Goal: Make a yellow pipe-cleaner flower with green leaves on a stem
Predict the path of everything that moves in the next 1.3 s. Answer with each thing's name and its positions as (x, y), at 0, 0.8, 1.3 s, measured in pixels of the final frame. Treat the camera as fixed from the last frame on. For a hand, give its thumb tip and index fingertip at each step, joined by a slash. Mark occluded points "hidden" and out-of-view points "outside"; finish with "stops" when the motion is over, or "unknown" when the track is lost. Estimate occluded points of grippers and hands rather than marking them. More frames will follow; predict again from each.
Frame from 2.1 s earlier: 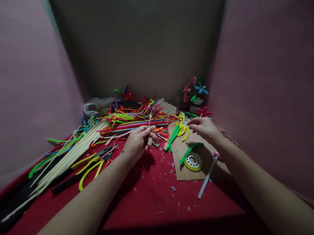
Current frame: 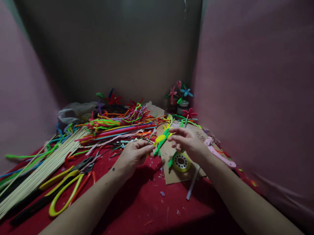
pink hot glue gun: (212, 149) (214, 143) (174, 142)
thin wire stem with white stamens: (151, 136) (144, 130) (131, 128)
yellow pipe-cleaner petal: (160, 139) (153, 132) (140, 125)
left hand: (155, 146)/(153, 154) (150, 141)/(149, 143) (140, 135)/(140, 136)
right hand: (172, 138)/(170, 133) (204, 152)/(201, 144) (169, 147)/(162, 140)

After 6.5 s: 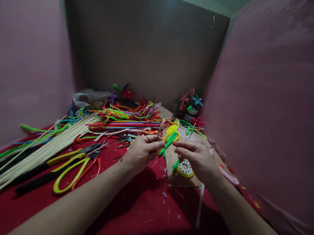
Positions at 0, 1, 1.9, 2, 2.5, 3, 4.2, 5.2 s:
thin wire stem with white stamens: (160, 129) (165, 137) (167, 140) (167, 140) (167, 141) (169, 143) (160, 131) (159, 132)
yellow pipe-cleaner petal: (170, 131) (176, 133) (176, 134) (176, 134) (176, 134) (178, 135) (164, 124) (163, 124)
left hand: (167, 143)/(163, 144) (164, 138)/(166, 144) (166, 142)/(166, 148) (165, 142)/(166, 148) (167, 144)/(166, 151) (170, 148)/(172, 151) (161, 135)/(158, 139) (160, 135)/(157, 139)
right hand: (177, 149)/(174, 146) (170, 141)/(171, 142) (168, 142)/(169, 143) (168, 143)/(170, 143) (167, 143)/(170, 144) (169, 145)/(169, 144) (177, 140)/(172, 138) (186, 137)/(183, 139)

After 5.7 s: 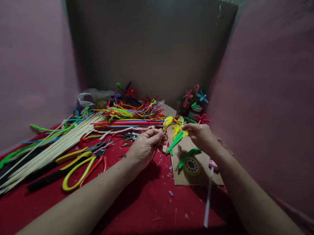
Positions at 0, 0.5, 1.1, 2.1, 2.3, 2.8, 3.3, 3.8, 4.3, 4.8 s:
pink hot glue gun: (214, 164) (214, 164) hidden (220, 161) (219, 162) (209, 151) (193, 134) (193, 137) stops
thin wire stem with white stamens: (164, 129) (169, 132) (165, 130) (170, 138) (170, 137) (165, 130) (151, 120) (156, 123) (157, 125) (157, 126)
yellow pipe-cleaner petal: (168, 121) (173, 125) (170, 123) (181, 129) (181, 129) (173, 122) (157, 111) (163, 116) stops
yellow pipe-cleaner petal: (184, 133) (176, 131) (173, 139) (180, 137) (179, 138) (175, 131) (160, 120) (163, 124) stops
left hand: (165, 133)/(164, 138) (170, 138)/(169, 142) (167, 135)/(164, 137) (171, 140)/(166, 145) (173, 141)/(167, 146) (166, 134)/(162, 140) (152, 122)/(148, 130) (156, 127)/(153, 133) stops
right hand: (189, 132)/(182, 131) (175, 144)/(171, 145) (183, 138)/(180, 135) (221, 158)/(218, 150) (228, 172)/(223, 161) unknown

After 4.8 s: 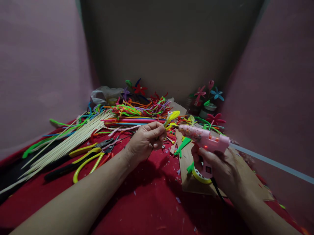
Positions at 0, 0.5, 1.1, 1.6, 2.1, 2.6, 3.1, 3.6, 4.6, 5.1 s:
pink hot glue gun: (206, 142) (206, 141) (206, 141) (206, 142) (206, 143) (206, 143) (241, 146) (234, 169) (245, 181) (245, 181)
thin wire stem with white stamens: (165, 125) (165, 125) (166, 124) (165, 124) (165, 124) (166, 124) (166, 124) (168, 127) (172, 126) (175, 130)
yellow pipe-cleaner petal: (174, 116) (174, 115) (174, 116) (174, 116) (174, 116) (174, 116) (175, 115) (177, 118) (178, 115) (180, 119)
yellow pipe-cleaner petal: (172, 125) (172, 125) (172, 125) (172, 126) (172, 126) (172, 126) (173, 125) (176, 127) (194, 127) (188, 128)
left hand: (166, 128)/(162, 134) (166, 128)/(162, 135) (167, 127)/(162, 134) (167, 128)/(162, 135) (167, 128)/(163, 134) (167, 127)/(162, 134) (167, 127)/(162, 134) (171, 130)/(165, 137) (172, 131)/(171, 135) (174, 135)/(172, 139)
right hand: (198, 149)/(199, 160) (198, 148)/(199, 158) (197, 150)/(198, 159) (198, 150)/(198, 158) (198, 151)/(198, 157) (197, 151)/(198, 158) (226, 153)/(222, 140) (240, 175)/(232, 162) (183, 134)/(182, 136) (178, 135)/(176, 136)

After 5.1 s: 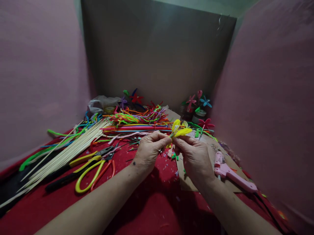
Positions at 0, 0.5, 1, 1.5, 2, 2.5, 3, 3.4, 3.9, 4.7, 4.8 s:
thin wire stem with white stamens: (172, 134) (173, 136) (173, 137) (173, 140) (174, 141) (174, 141) (167, 136) (167, 135) (166, 135) (172, 141) (173, 141)
yellow pipe-cleaner petal: (176, 125) (175, 126) (173, 126) (173, 128) (174, 129) (174, 128) (167, 122) (167, 122) (167, 123) (172, 126) (173, 127)
yellow pipe-cleaner petal: (183, 132) (182, 132) (182, 132) (182, 132) (182, 132) (183, 131) (175, 125) (174, 126) (174, 127) (181, 130) (182, 132)
yellow pipe-cleaner petal: (184, 124) (184, 124) (184, 124) (184, 124) (184, 124) (184, 124) (184, 124) (184, 124) (186, 127) (187, 138) (187, 139)
left hand: (171, 139)/(170, 143) (174, 142)/(171, 147) (175, 143)/(171, 147) (175, 145)/(172, 148) (177, 147)/(176, 150) (178, 145)/(175, 151) (173, 138)/(170, 140) (172, 138)/(168, 140) (171, 138)/(169, 140) (176, 142)/(179, 139) (177, 143)/(179, 142)
right hand: (175, 138)/(173, 140) (174, 140)/(173, 141) (174, 141)/(176, 140) (174, 141)/(176, 137) (175, 143)/(177, 138) (176, 144)/(177, 139) (199, 131)/(197, 128) (188, 135)/(186, 135) (188, 132)/(188, 130) (188, 141)/(184, 136) (188, 144)/(183, 137)

